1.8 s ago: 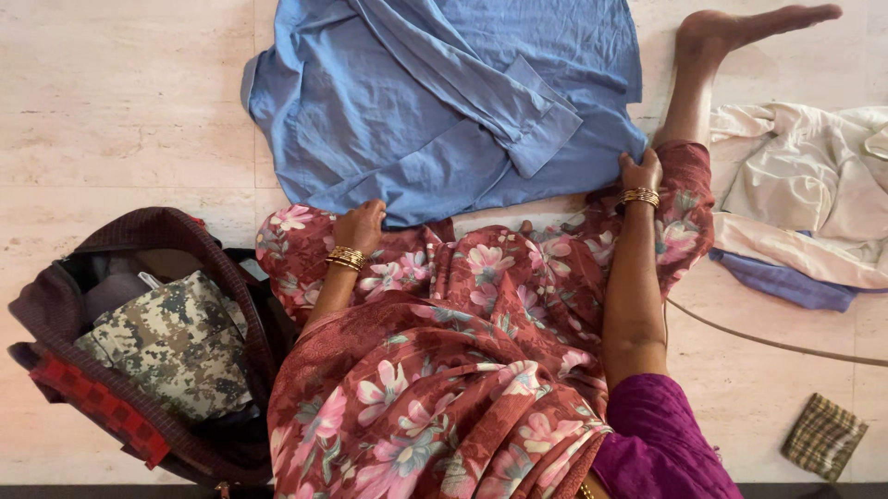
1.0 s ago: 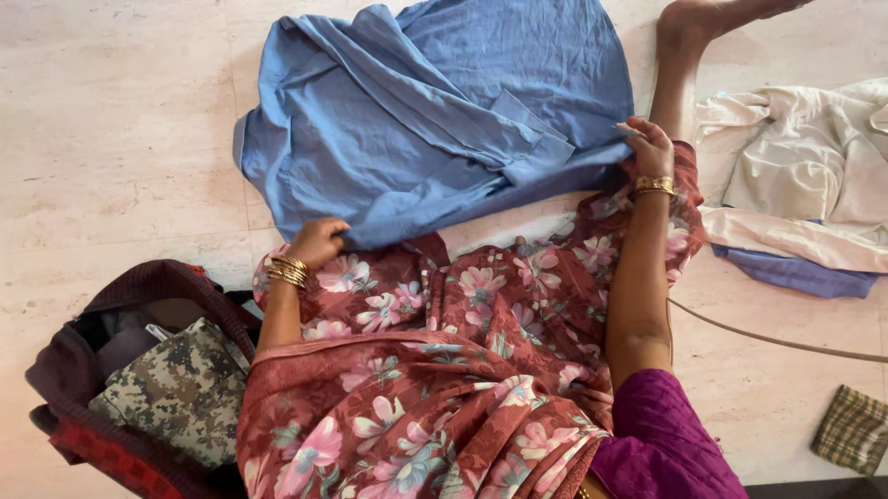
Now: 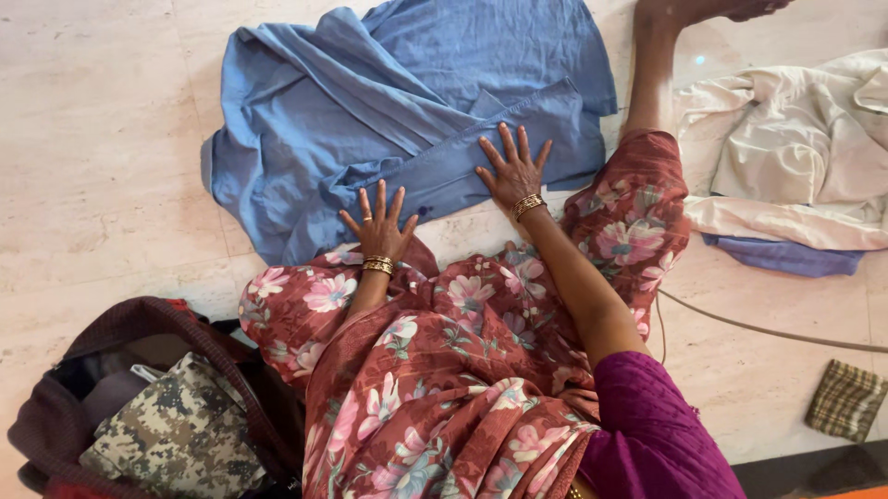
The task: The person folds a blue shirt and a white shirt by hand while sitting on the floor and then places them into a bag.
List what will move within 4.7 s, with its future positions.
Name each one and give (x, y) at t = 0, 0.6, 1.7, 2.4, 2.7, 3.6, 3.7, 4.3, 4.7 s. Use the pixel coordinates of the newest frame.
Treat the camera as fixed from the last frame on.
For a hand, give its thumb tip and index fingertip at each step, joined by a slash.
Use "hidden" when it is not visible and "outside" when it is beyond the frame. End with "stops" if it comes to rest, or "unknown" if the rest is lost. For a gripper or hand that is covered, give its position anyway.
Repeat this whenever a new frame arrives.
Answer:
light blue shirt: (409, 118) (412, 123) (425, 126) (420, 121) (423, 127) (426, 149) (416, 153) (415, 141) (406, 136)
left hand: (416, 217)/(400, 188) (400, 219)/(382, 193) (439, 225)/(432, 193) (404, 197)/(408, 172) (405, 210)/(409, 188) (420, 248)/(425, 230) (432, 253)/(428, 229) (348, 199)/(345, 189) (350, 147)/(329, 128)
right hand: (477, 171)/(483, 140) (496, 169)/(515, 139) (542, 168)/(561, 148) (601, 132)/(601, 123) (627, 148)/(627, 137) (605, 182)/(646, 165) (581, 182)/(616, 155) (547, 154)/(563, 131) (493, 78)/(504, 45)

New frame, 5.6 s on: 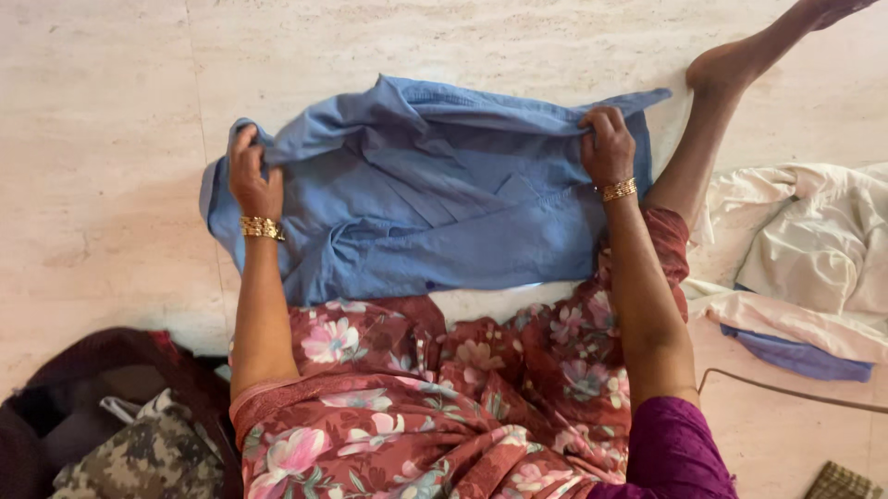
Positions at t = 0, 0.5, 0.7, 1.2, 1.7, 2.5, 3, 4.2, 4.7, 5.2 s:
light blue shirt: (430, 194) (430, 219) (428, 219) (431, 219) (431, 224) (431, 216) (430, 215) (416, 219) (415, 224) (437, 225)
left hand: (273, 165)/(261, 151) (329, 221)/(304, 210) (357, 230)/(332, 207) (318, 202)/(312, 194) (315, 224)/(310, 220) (319, 226)/(313, 223) (316, 229)/(314, 225) (445, 207)/(429, 176) (434, 208)/(414, 179) (421, 208)/(399, 179)
right hand: (590, 131)/(583, 124) (590, 173)/(589, 164) (566, 181)/(563, 167) (576, 172)/(576, 168) (568, 189)/(564, 186) (575, 202)/(570, 195) (579, 198)/(572, 193) (643, 170)/(645, 163) (619, 196)/(622, 184) (442, 228)/(445, 198)

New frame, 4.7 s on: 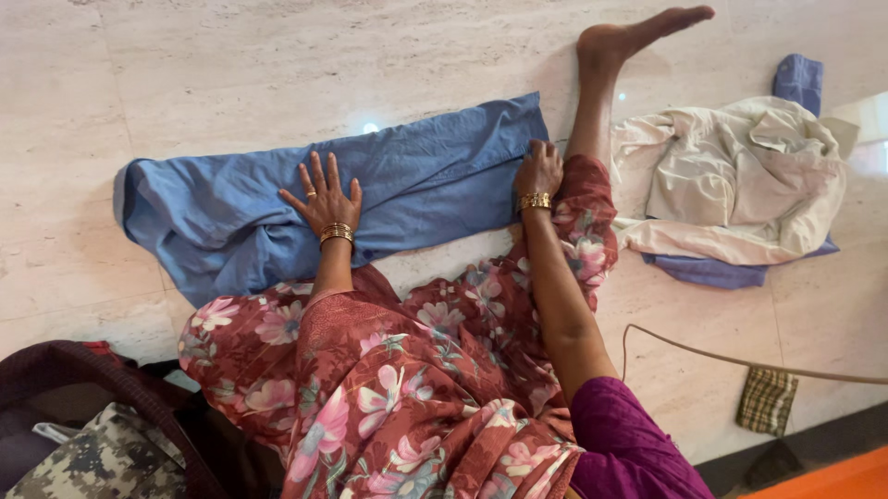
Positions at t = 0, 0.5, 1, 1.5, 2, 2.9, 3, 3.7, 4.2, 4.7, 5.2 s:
light blue shirt: (336, 198) (357, 197) (336, 202) (345, 199) (322, 199) (325, 194) (326, 196) (330, 187) (330, 196) (334, 192) (344, 189)
left hand: (353, 181)/(329, 153) (339, 181)/(312, 153) (235, 185)/(201, 157) (217, 262)/(211, 264) (362, 187)/(339, 162) (369, 184)/(351, 158) (370, 184)/(353, 157) (356, 183)/(338, 160) (360, 183)/(343, 161) (359, 187)/(346, 162) (363, 181)/(355, 171)
right hand: (528, 155)/(529, 143) (362, 198)/(362, 167) (364, 198)/(366, 170) (363, 188)/(363, 161) (364, 187)/(359, 158) (556, 149)/(559, 135) (529, 179)/(538, 155) (508, 141)/(504, 136) (520, 151)/(514, 138) (497, 134)/(514, 108) (511, 145)/(544, 142)

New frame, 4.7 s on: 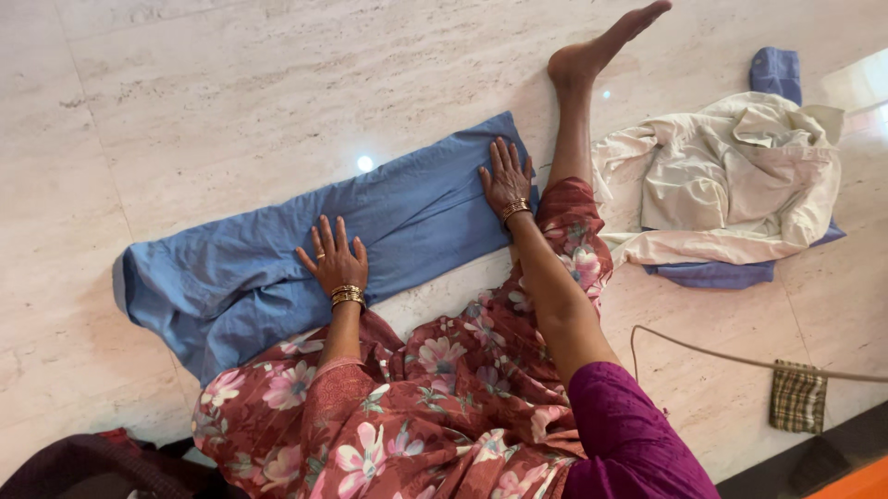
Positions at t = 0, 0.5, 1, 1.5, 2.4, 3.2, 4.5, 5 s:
light blue shirt: (330, 247) (340, 242) (332, 255) (300, 282) (282, 286) (268, 287) (262, 276) (275, 274)
left hand: (354, 238)/(338, 216) (357, 232)/(348, 222) (382, 191)/(419, 200) (326, 238)/(360, 234) (371, 249)/(324, 246) (362, 285)/(345, 277) (382, 235)/(366, 210) (391, 246)/(375, 222)
right hand: (482, 167)/(494, 141) (497, 175)/(529, 167) (472, 189)/(482, 184) (445, 257)/(443, 244) (424, 290)/(417, 283) (426, 280)/(409, 269) (379, 203)/(390, 174) (404, 238)/(417, 237)

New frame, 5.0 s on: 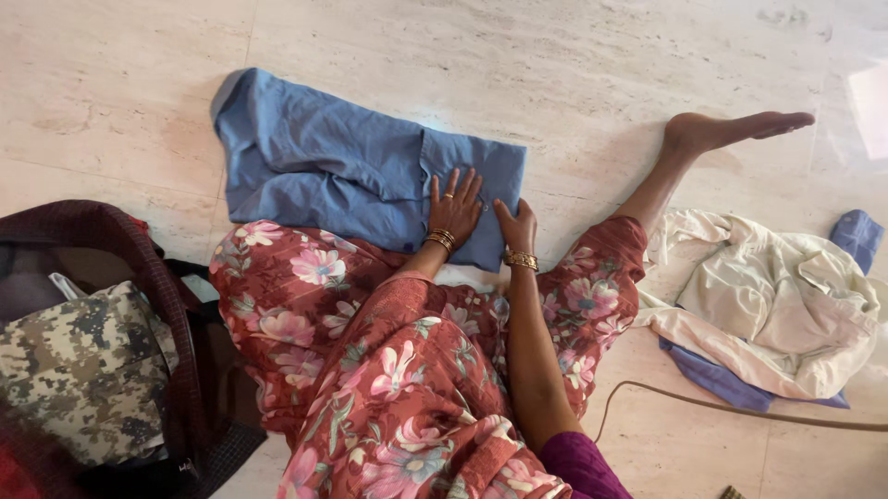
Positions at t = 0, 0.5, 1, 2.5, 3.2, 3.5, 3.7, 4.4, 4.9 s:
light blue shirt: (368, 173) (384, 170) (372, 161) (383, 157) (400, 178) (401, 178) (393, 171) (401, 162) (400, 165)
left hand: (479, 202)/(478, 173) (465, 182)/(482, 171) (432, 180)/(436, 172) (454, 197)/(448, 166) (419, 187)/(446, 195) (407, 204)/(406, 186) (402, 191)/(385, 165) (416, 193)/(409, 167) (419, 190)/(411, 160)
right hand: (496, 200)/(504, 205) (473, 205)/(497, 193) (424, 217)/(430, 193) (476, 196)/(492, 189) (420, 206)/(450, 179) (417, 210)/(421, 190) (415, 214)/(415, 198) (404, 168)/(407, 138) (451, 191)/(466, 183)

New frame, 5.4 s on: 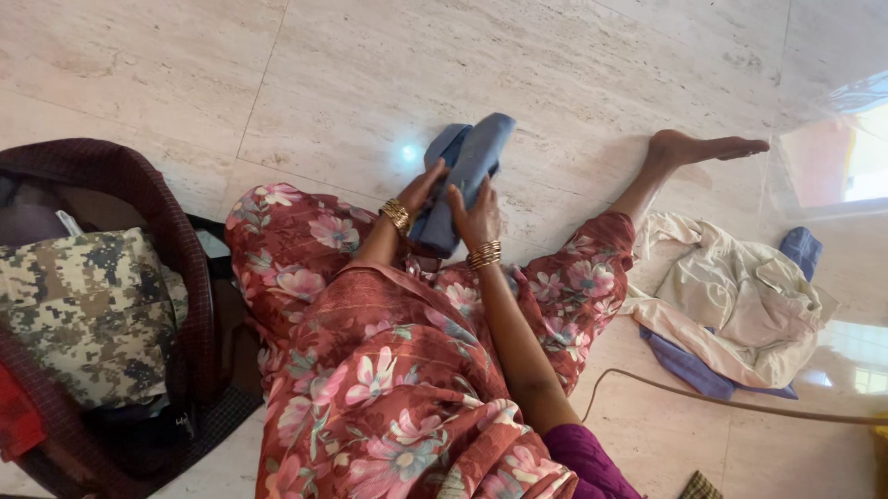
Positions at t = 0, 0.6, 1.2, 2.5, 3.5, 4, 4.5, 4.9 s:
light blue shirt: (458, 177) (441, 174) (463, 214) (483, 198) (484, 212) (490, 170) (477, 173) (480, 179)
left hand: (441, 169)/(445, 174) (415, 173)/(417, 175) (467, 228)/(469, 229) (484, 177)/(478, 151) (494, 204)/(467, 186) (480, 181)/(463, 177) (476, 172)/(474, 146) (475, 179)/(474, 152)
right hand: (451, 189)/(489, 175) (482, 173)/(480, 169) (485, 189)/(488, 198) (498, 186)/(512, 164) (529, 213)/(522, 210) (525, 176)/(521, 161) (487, 169)/(501, 148) (487, 179)/(500, 154)

